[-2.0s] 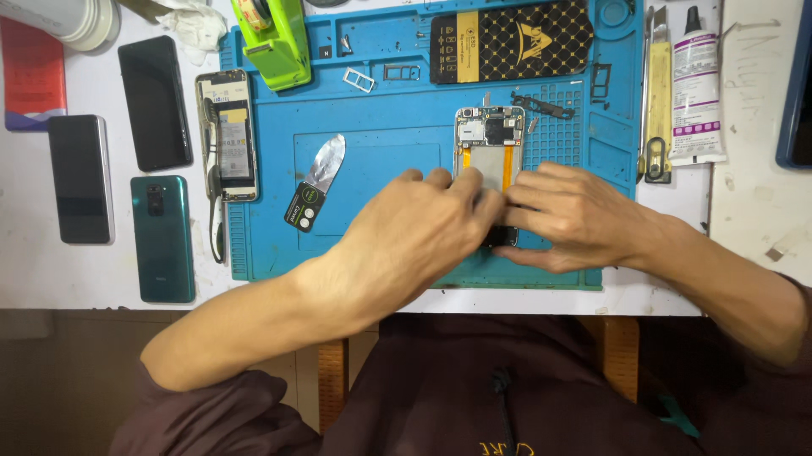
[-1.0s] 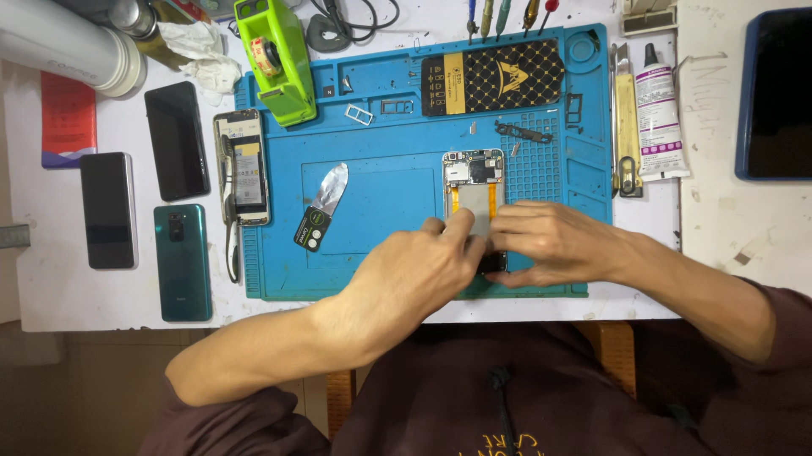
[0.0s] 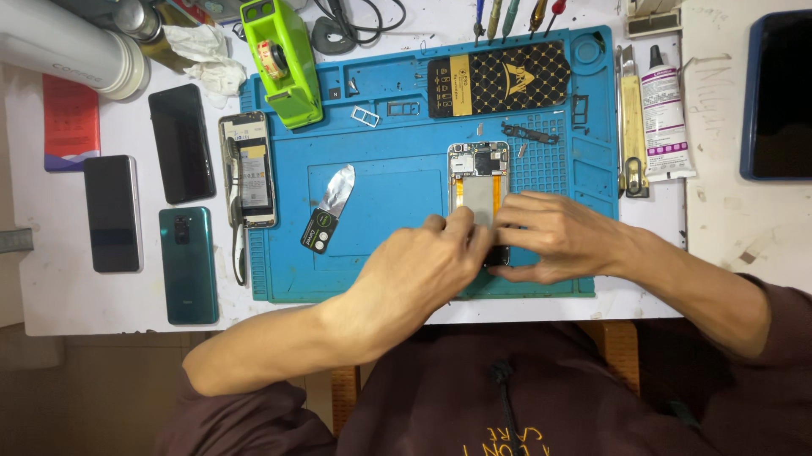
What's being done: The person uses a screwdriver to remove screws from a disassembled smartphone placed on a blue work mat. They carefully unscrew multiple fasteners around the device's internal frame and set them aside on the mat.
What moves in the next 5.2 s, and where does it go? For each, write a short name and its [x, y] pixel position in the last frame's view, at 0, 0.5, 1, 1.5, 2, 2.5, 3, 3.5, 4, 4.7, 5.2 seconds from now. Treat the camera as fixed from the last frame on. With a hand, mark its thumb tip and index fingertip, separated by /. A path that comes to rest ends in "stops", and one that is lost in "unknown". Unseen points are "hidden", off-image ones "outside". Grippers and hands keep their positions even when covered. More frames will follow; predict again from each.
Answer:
silver precision screwdriver: hidden [422, 209] [409, 228] [409, 230] [412, 229] [418, 235] [418, 232] [422, 234] [464, 244] [443, 236] [429, 230]
left hand: [444, 245]/[468, 235] [421, 204]/[413, 213] [413, 237]/[403, 228] [411, 236]/[408, 229] [415, 235]/[415, 231] [441, 247]/[445, 242] [439, 245]/[441, 240] [447, 248]/[442, 244] [471, 251]/[465, 242] [426, 237]/[433, 232] [417, 228]/[414, 229]
right hand: [489, 269]/[506, 246] [489, 248]/[490, 233] [481, 270]/[494, 242] [481, 266]/[492, 244] [484, 266]/[492, 243] [486, 267]/[487, 241] [487, 268]/[487, 244] [486, 268]/[486, 242] [483, 269]/[494, 247] [484, 268]/[491, 247] [484, 256]/[485, 240]

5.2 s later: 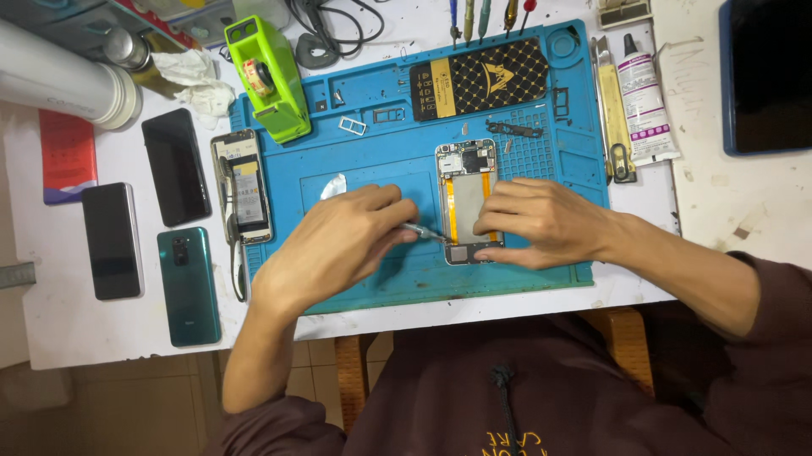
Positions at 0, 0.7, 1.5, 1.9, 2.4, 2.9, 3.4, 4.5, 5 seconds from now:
silver precision screwdriver: [420, 231] [438, 216] [449, 243] hidden hidden hidden hidden [437, 234] [423, 237]
left hand: [408, 229]/[405, 231] [437, 223]/[436, 217] [451, 245]/[434, 248] [463, 246]/[473, 252] [437, 250]/[464, 236] [459, 248]/[492, 235] [446, 251]/[479, 234] [440, 237]/[434, 237] [435, 248]/[421, 242]
right hand: [478, 253]/[477, 238] [481, 223]/[480, 227] [490, 264]/[487, 241] [493, 265]/[501, 244] [491, 268]/[501, 244] [493, 258]/[509, 243] [488, 266]/[506, 243] [487, 253]/[486, 238] [486, 250]/[489, 239]

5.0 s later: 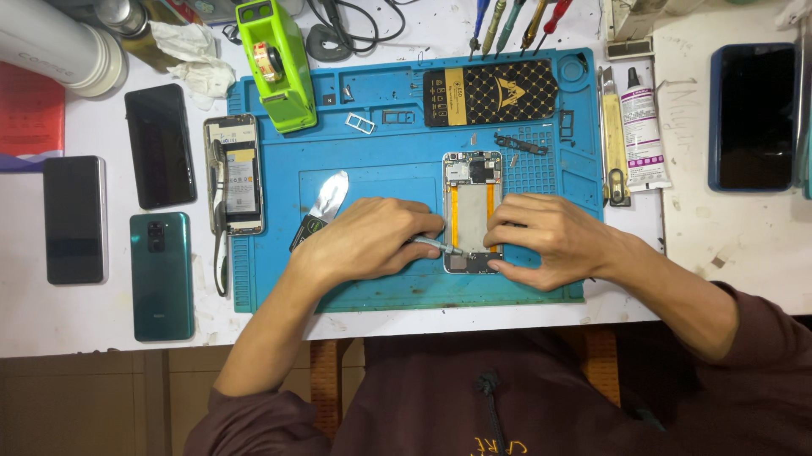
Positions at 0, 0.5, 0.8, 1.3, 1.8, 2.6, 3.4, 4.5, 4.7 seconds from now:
silver precision screwdriver: [429, 242] [428, 246] [428, 242] [428, 241] [457, 244] [460, 244] hidden hidden [460, 244]
left hand: [440, 254]/[426, 247] [435, 257]/[426, 250] [434, 251]/[423, 249] [433, 249]/[428, 248] [452, 239]/[441, 239] [455, 241]/[439, 241] [464, 245]/[444, 245] [443, 255]/[456, 250] [445, 247]/[440, 242]

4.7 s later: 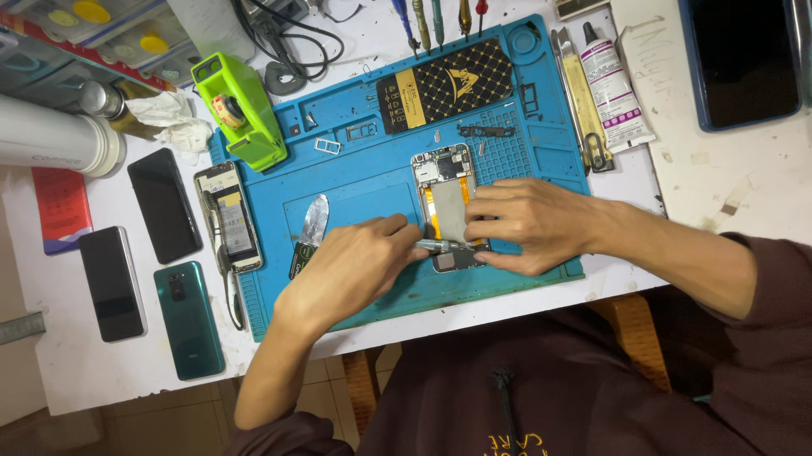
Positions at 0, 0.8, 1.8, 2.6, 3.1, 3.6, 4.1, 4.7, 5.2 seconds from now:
silver precision screwdriver: [433, 244] [433, 248] hidden hidden hidden hidden [439, 232] [430, 227] [440, 235]
left hand: [417, 251]/[414, 246] [424, 252]/[420, 249] [445, 265]/[458, 259] [454, 263]/[476, 259] [463, 249]/[462, 251] [462, 260]/[475, 255] [423, 233]/[413, 234] [421, 233]/[408, 231] [430, 235]/[426, 235]
right hand: [476, 254]/[474, 244] [481, 264]/[471, 236] [482, 270]/[474, 228] [492, 250]/[483, 223] [481, 265]/[481, 226] [508, 239]/[488, 223] [480, 265]/[476, 228] [470, 228]/[478, 232] [475, 233]/[472, 230]

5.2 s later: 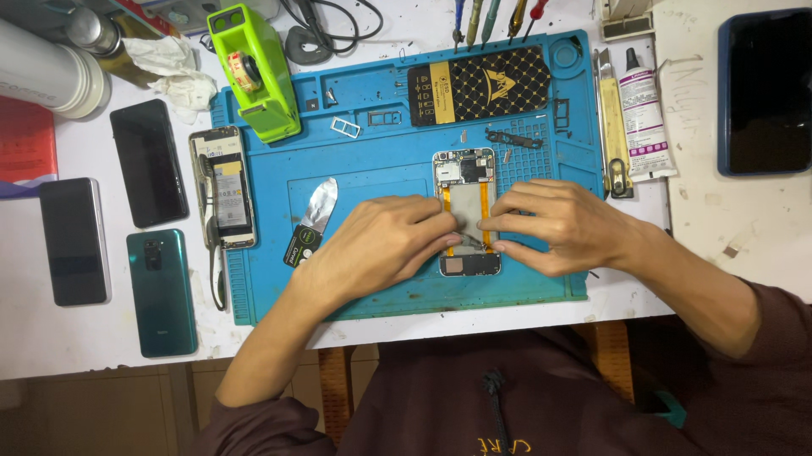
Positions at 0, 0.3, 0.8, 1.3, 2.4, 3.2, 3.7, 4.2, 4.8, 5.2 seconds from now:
silver precision screwdriver: [466, 238] [478, 245] hidden hidden hidden [474, 247] [442, 230] [441, 238] [432, 278] hidden
left hand: [456, 237]/[449, 236] [469, 240]/[458, 242] [473, 246]/[467, 250] [496, 247]/[498, 258] [494, 251]/[502, 254] [461, 240]/[455, 232] [434, 233]/[428, 222] [440, 242]/[428, 236] [428, 271]/[413, 273] [447, 267]/[437, 268]
right hand: [496, 240]/[492, 236] [502, 220]/[497, 225] [501, 220]/[495, 218] [506, 227]/[496, 217] [500, 228]/[497, 222] [498, 228]/[492, 225] [486, 237]/[483, 242] [481, 245]/[480, 235] [482, 277]/[488, 257] [483, 278]/[490, 259]

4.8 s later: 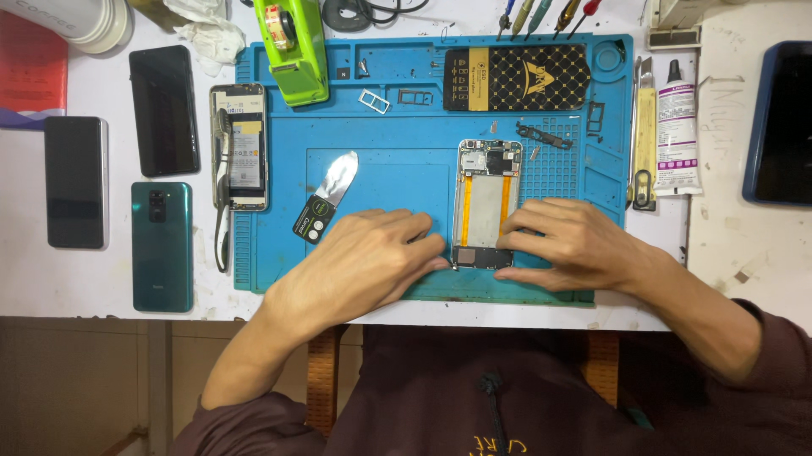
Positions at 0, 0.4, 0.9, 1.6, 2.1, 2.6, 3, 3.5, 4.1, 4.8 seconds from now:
silver precision screwdriver: [448, 265] hidden hidden hidden hidden hidden hidden [460, 240] [473, 260] hidden
left hand: [445, 257]/[429, 257] [465, 256]/[454, 256] [465, 265]/[465, 263] [479, 276]/[474, 278] [475, 268]/[477, 282] [462, 280]/[482, 283] [437, 276]/[465, 280] [453, 246]/[448, 238] [467, 258]/[452, 258] [470, 261]/[462, 266]
right hand: [495, 270]/[504, 252] [496, 273]/[505, 254] [501, 274]/[502, 250] [503, 273]/[502, 251] [503, 279]/[513, 249] [504, 279]/[517, 248] [500, 270]/[518, 247] [505, 255]/[505, 253] [496, 277]/[510, 257] [505, 271]/[503, 247]

